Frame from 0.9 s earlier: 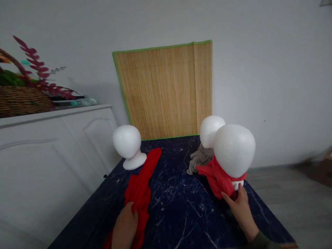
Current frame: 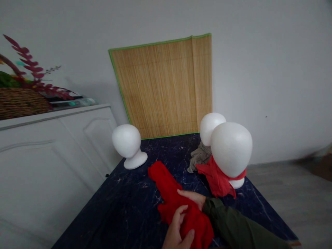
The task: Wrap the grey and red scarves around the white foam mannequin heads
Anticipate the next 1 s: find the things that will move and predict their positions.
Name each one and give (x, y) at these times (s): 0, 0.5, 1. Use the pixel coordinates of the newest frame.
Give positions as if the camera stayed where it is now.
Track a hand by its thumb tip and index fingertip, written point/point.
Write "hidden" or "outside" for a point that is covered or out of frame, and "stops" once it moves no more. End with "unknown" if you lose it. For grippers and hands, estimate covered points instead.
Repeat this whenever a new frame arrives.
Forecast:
deep red scarf: (176, 202) (175, 197) (172, 190)
left hand: (191, 229)/(186, 207) (160, 182)/(158, 179) (138, 159)/(124, 159)
right hand: (178, 191)/(170, 203) (179, 191)/(173, 195) (178, 198)/(172, 196)

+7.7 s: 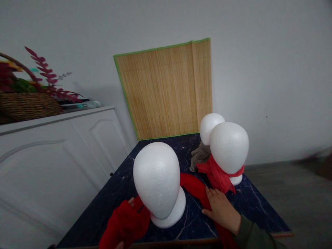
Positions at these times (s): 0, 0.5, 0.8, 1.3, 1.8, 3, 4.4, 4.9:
white foam mannequin head: (157, 181) (157, 181) (157, 181) (157, 181) (157, 181) (207, 181) (252, 194) (253, 194)
deep red scarf: (130, 220) (170, 235) (179, 223) (184, 218) (184, 219) (208, 237) (231, 227) (231, 228)
right hand: (204, 209)/(204, 187) (193, 213)/(194, 212) (196, 219)/(183, 229) (194, 208)/(187, 209) (197, 204)/(193, 203) (219, 212)/(215, 196) unknown

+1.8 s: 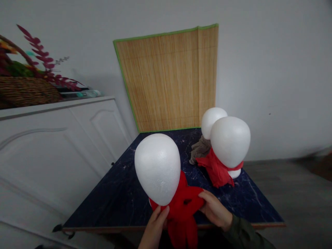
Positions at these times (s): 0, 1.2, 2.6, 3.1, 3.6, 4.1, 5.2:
white foam mannequin head: (158, 169) (206, 173) (250, 187) (251, 186) (206, 162) (178, 148) (159, 141)
deep red scarf: (182, 206) (204, 223) (226, 216) (227, 216) (201, 202) (182, 190) (162, 175)
left hand: (167, 205)/(171, 201) (202, 219)/(187, 185) (216, 217)/(211, 190) (216, 215)/(210, 190) unknown
right hand: (196, 194)/(192, 192) (216, 201)/(213, 187) unknown

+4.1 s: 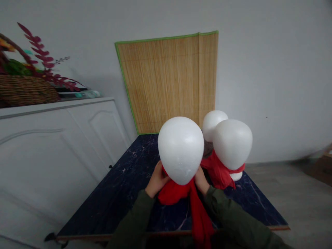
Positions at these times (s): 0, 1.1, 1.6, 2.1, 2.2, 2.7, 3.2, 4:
white foam mannequin head: (181, 150) (160, 144) stops
deep red scarf: (184, 194) (163, 179) (162, 172) (158, 175) (157, 177) (161, 175) (164, 175) (164, 178)
left hand: (173, 176)/(168, 161) (151, 167)/(151, 165) (140, 167)/(142, 161) (135, 165)/(135, 162) (141, 166)/(139, 161) (133, 167)/(131, 162) (151, 168)/(147, 164) (139, 168)/(139, 166)
right hand: (187, 162)/(186, 160) (169, 167)/(170, 175) (180, 164)/(176, 164) (184, 160)/(187, 158) (178, 167)/(180, 158) unknown

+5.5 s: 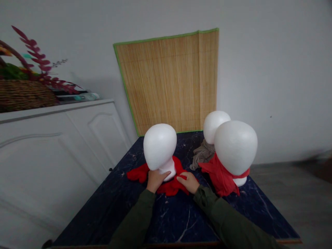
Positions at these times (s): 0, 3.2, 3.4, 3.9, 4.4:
white foam mannequin head: (160, 148) (127, 135) stops
deep red scarf: (171, 185) (157, 179) (156, 179) (154, 189) (151, 181)
left hand: (168, 171)/(163, 164) (140, 151)/(129, 151) (141, 152)/(127, 154) (156, 166)/(154, 160) (161, 195)/(159, 183)
right hand: (177, 177)/(178, 182) (167, 216)/(159, 212) (169, 198)/(161, 204) (175, 184)/(171, 183) (167, 205)/(164, 199)

